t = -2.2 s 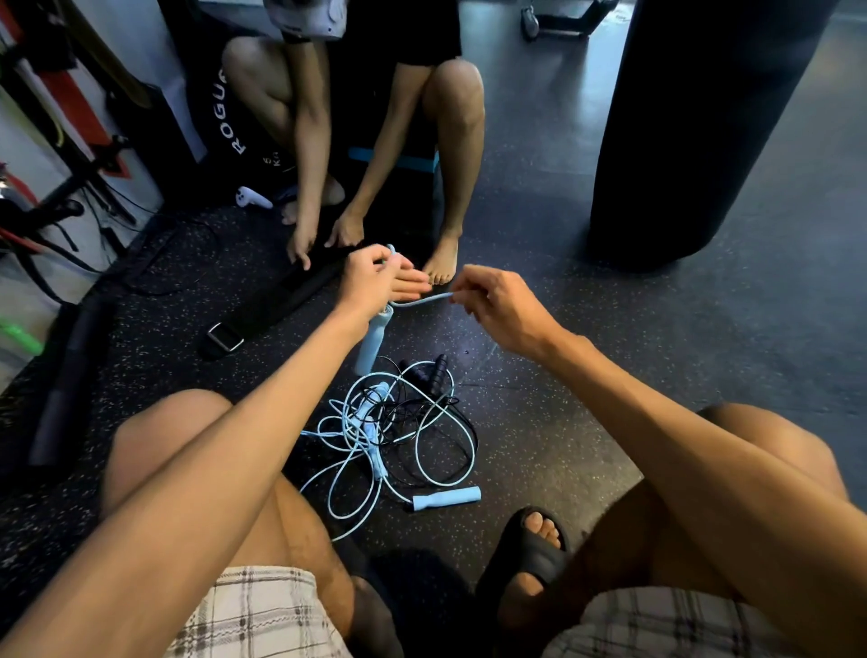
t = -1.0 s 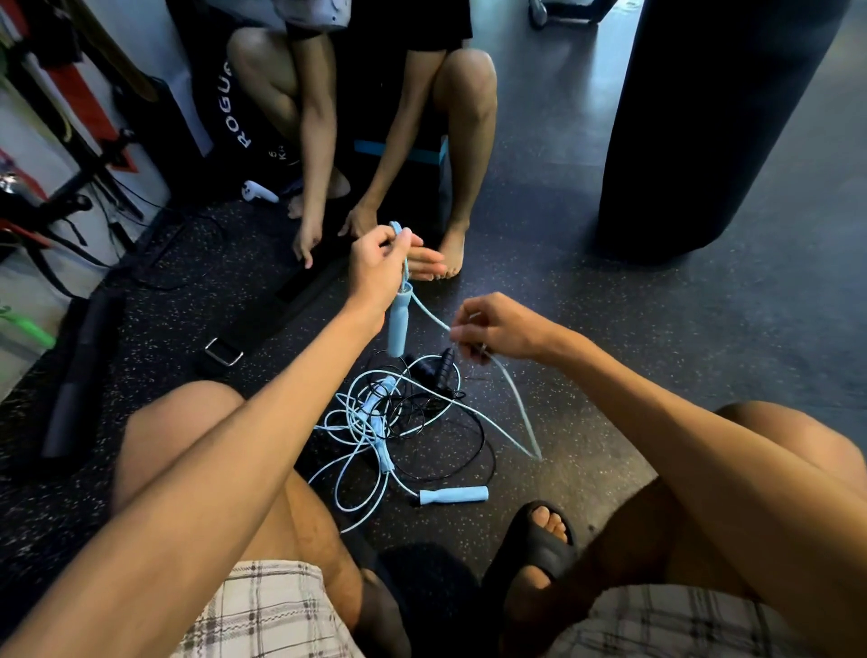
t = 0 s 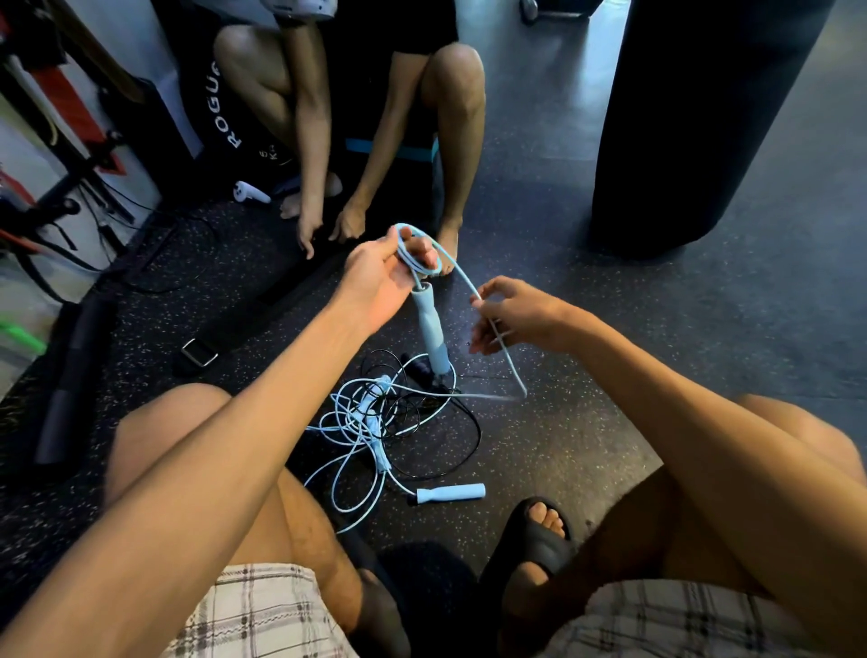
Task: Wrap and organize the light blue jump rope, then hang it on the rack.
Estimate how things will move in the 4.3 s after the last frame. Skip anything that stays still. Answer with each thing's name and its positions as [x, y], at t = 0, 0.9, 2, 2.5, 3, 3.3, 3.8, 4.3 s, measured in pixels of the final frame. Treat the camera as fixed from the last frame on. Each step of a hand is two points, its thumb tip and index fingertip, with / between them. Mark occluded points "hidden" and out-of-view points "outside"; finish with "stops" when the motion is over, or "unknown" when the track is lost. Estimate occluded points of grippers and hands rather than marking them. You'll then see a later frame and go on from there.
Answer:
light blue jump rope: [424, 282] [420, 319] [393, 293] [421, 320] [450, 304] [424, 283] [368, 287] [405, 312]
left hand: [401, 231]/[415, 236] [448, 280]/[461, 301] [371, 241]/[390, 246] [443, 283]/[458, 310] [440, 250]/[459, 273] [395, 238]/[419, 243] [346, 225]/[364, 235] [416, 279]/[421, 303]
right hand: [475, 307]/[476, 307] [474, 274]/[475, 294] [448, 345]/[458, 346] [471, 275]/[474, 293] [478, 265]/[478, 283] [457, 315]/[460, 327] [458, 348]/[478, 357] [481, 280]/[486, 298]

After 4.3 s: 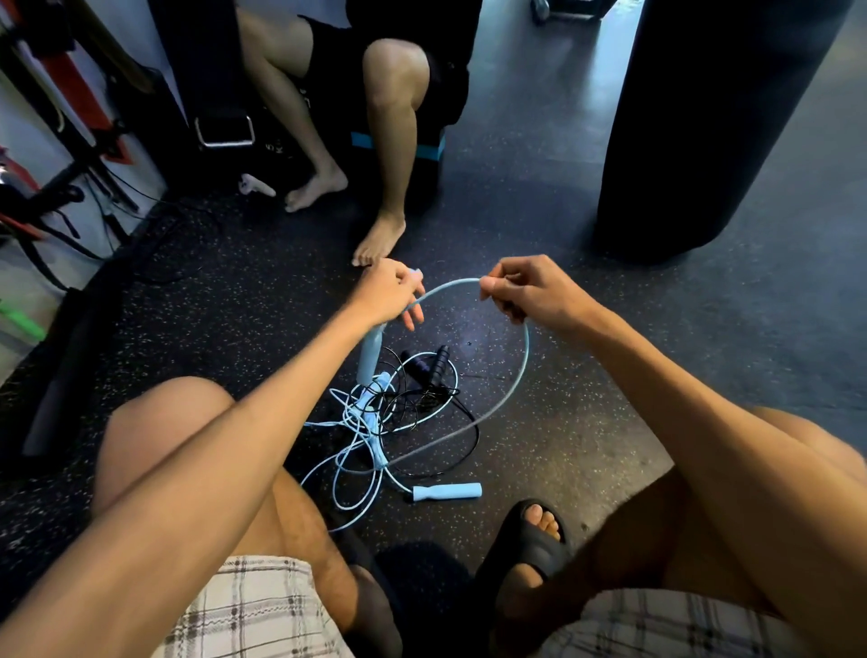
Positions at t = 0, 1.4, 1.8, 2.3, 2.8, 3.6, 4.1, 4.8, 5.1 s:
light blue jump rope: [406, 309] [367, 275] [365, 281] [413, 304] [451, 306] [395, 274] [378, 271] [442, 312] [448, 279]
left hand: [418, 276]/[422, 300] [336, 223]/[356, 230] [321, 219]/[333, 225] [401, 263]/[405, 282] [454, 256]/[461, 298] [373, 226]/[390, 235] [358, 216]/[372, 231] [459, 271]/[465, 309] [439, 232]/[444, 259]
right hand: [484, 279]/[488, 297] [458, 324]/[463, 328] [470, 330]/[486, 332] [493, 277]/[500, 292] [510, 251]/[506, 280] [471, 324]/[479, 334] [487, 335]/[496, 338] [499, 256]/[500, 275] [476, 282]/[477, 320]

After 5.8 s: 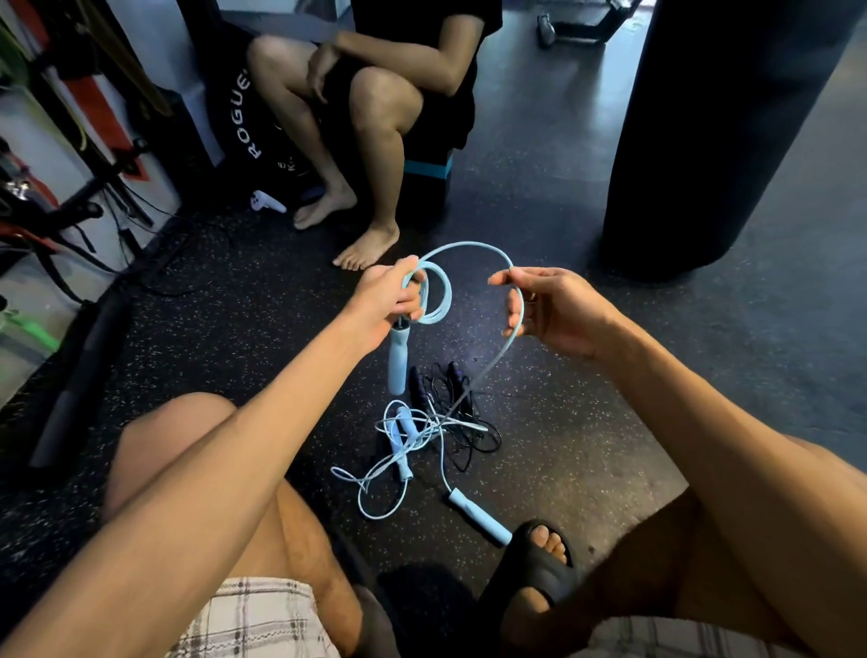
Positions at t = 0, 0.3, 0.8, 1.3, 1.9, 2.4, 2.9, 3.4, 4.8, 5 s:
light blue jump rope: [425, 294] [437, 284] [393, 286] [432, 299] [455, 315] [443, 322] [446, 293] [405, 272] [449, 296] [432, 278]
left hand: [419, 262]/[424, 282] [420, 249]/[427, 266] [373, 244]/[385, 250] [444, 285]/[443, 303] [456, 269]/[446, 302] [442, 285]/[441, 315] [434, 256]/[438, 281] [382, 235]/[391, 258] [432, 253]/[442, 278] [406, 242]/[423, 255]
right hand: [511, 277]/[492, 288] [516, 302]/[522, 330] [474, 356]/[481, 362] [475, 302]/[471, 324] [481, 359]/[472, 369] [509, 266]/[492, 274] [499, 316]/[488, 330] [453, 346]/[451, 359] [479, 354]/[467, 346] [461, 350]/[458, 348]

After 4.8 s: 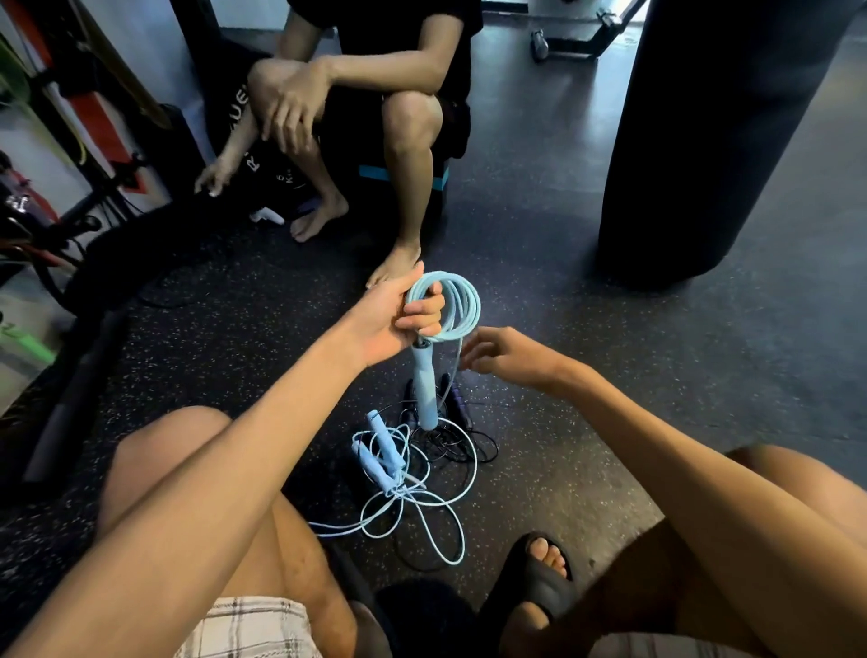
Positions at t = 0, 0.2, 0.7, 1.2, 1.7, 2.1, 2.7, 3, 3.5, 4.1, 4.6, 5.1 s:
light blue jump rope: [444, 309] [428, 291] [402, 285] [452, 346] [421, 285] [392, 295] [442, 351] [452, 344] [413, 283] [369, 273] [441, 344] [439, 326]
left hand: [427, 267]/[437, 291] [402, 256]/[418, 268] [415, 277]/[408, 289] [461, 307]/[462, 343] [392, 254]/[413, 268] [378, 256]/[395, 267] [453, 318]/[451, 350] [459, 298]/[456, 330] [374, 244]/[399, 267] [387, 253]/[376, 269] [452, 307]/[449, 339] [436, 277]/[434, 313]
right hand: [475, 366]/[463, 358] [457, 362]/[454, 360] [456, 348]/[456, 357] [479, 302]/[484, 320] [467, 338]/[468, 347] [450, 391]/[456, 394] [479, 314]/[476, 331] [474, 300]/[475, 325] [448, 398]/[443, 406] [451, 387]/[456, 394] [486, 305]/[478, 324] [468, 289]/[458, 317]

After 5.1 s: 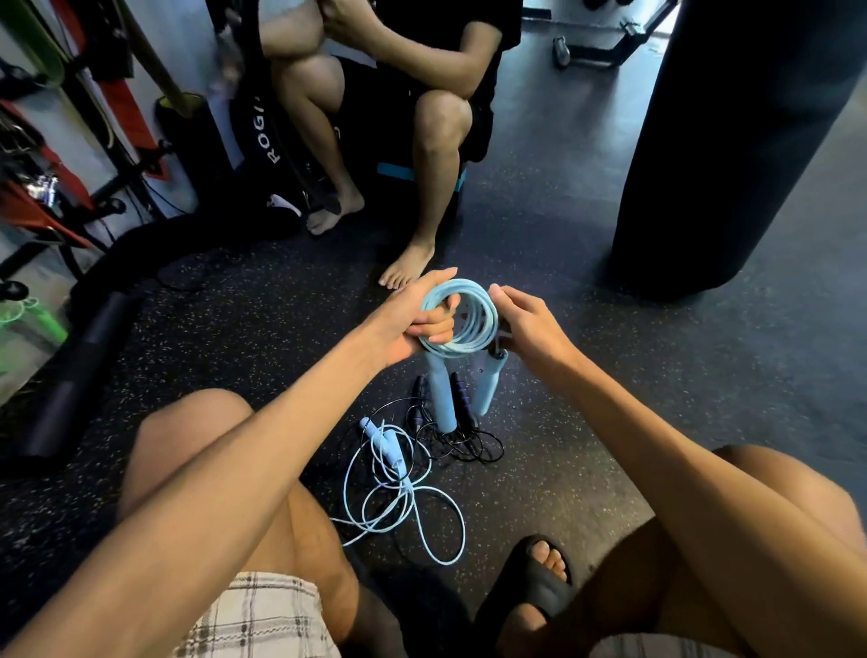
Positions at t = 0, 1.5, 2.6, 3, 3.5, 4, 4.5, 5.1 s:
light blue jump rope: [458, 323] [175, 333] [70, 331] [17, 301] [9, 319] [76, 339] stops
left hand: [457, 274]/[455, 309] [120, 302]/[140, 294] [22, 319]/[16, 306] outside outside [13, 358]/outside [93, 390]/[106, 400] [317, 418]/[323, 421]
right hand: [488, 287]/[476, 315] [167, 278]/[158, 312] [73, 295]/[61, 296] [35, 271]/[30, 269] [45, 305]/[12, 296] [79, 316]/[59, 312] [173, 348]/[175, 358] [349, 392]/[352, 399]

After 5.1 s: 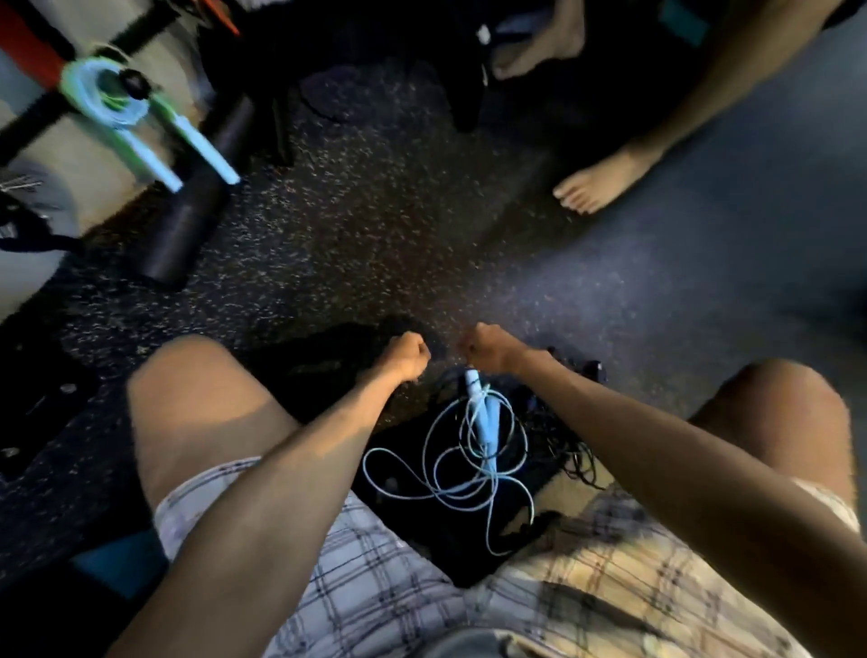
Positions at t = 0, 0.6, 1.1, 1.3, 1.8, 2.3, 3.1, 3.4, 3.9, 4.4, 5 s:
light blue jump rope: [474, 448] [489, 449] [507, 425] [530, 440] [585, 564] outside [673, 597] outside outside outside [707, 647]
black jump rope: [569, 434] [569, 434] [569, 434] [569, 434] [569, 434] [569, 434] [603, 478] [621, 531] [588, 622] stops
left hand: [424, 358]/[429, 365] [483, 387]/[486, 382] [480, 330]/[484, 339] [512, 337]/[522, 348] [553, 390]/[555, 393] [784, 578]/[693, 553] [555, 409]/[543, 397] [628, 433]/[634, 359] [699, 495]/[772, 439] [671, 446]/[668, 434] [658, 464]/[662, 467]
right hand: [471, 355]/[470, 361] [488, 386]/[493, 395] [540, 423]/[545, 394] [551, 424]/[558, 397] [611, 509]/[604, 530] [679, 544]/[697, 527] [800, 543]/[756, 543] [811, 539]/[771, 533] [748, 516]/[750, 557] [724, 551]/[715, 563] [762, 531]/[738, 533]

